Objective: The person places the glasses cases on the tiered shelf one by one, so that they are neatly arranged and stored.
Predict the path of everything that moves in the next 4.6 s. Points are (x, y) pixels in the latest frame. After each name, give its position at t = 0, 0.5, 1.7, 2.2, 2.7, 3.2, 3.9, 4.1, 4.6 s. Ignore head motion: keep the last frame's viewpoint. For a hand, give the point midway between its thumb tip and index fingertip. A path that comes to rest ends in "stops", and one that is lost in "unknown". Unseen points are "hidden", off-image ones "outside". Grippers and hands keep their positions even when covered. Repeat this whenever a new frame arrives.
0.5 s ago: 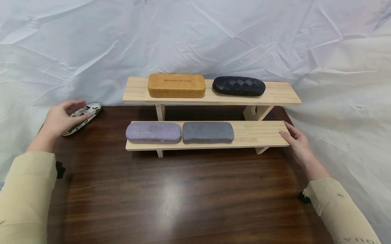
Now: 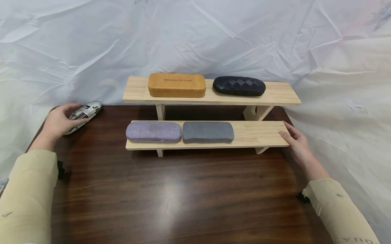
newspaper-print glasses case: (82, 117) (83, 117) (81, 122) (84, 127) (93, 135) (130, 136) (180, 133) (189, 132) (217, 135)
left hand: (83, 112) (80, 113) (79, 119) (82, 124) (92, 133) (129, 139) (178, 135) (187, 134) (217, 135)

